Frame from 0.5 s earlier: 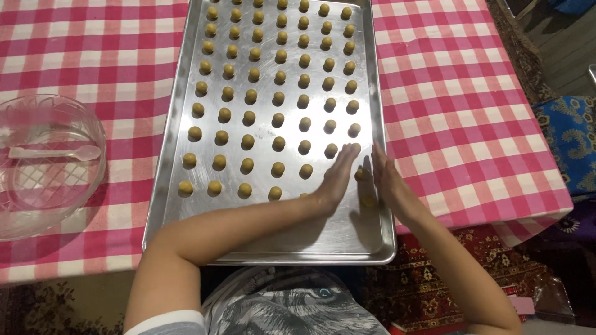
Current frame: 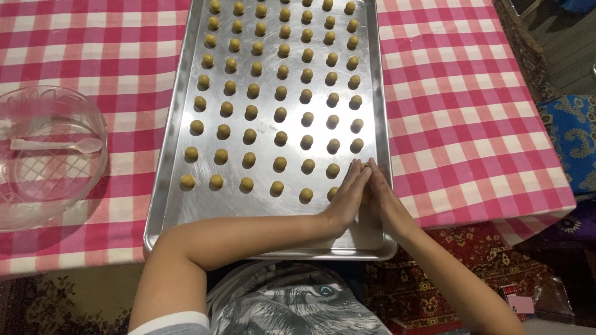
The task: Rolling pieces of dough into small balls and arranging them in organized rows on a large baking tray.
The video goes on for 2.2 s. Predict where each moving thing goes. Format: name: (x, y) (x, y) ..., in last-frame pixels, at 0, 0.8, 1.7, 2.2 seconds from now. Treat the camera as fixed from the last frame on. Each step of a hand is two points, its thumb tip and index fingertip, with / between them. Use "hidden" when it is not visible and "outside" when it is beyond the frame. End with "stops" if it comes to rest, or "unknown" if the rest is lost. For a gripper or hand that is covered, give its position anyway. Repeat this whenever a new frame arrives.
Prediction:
large metal baking tray: (277, 104) (274, 111) (271, 96) (269, 88)
left hand: (370, 165)/(360, 162) (190, 136)/(168, 124) (184, 145)/(174, 167) (270, 139)/(270, 126)
right hand: (376, 172)/(367, 156) (380, 180)/(387, 153) (387, 155)/(391, 134) (309, 169)/(304, 153)

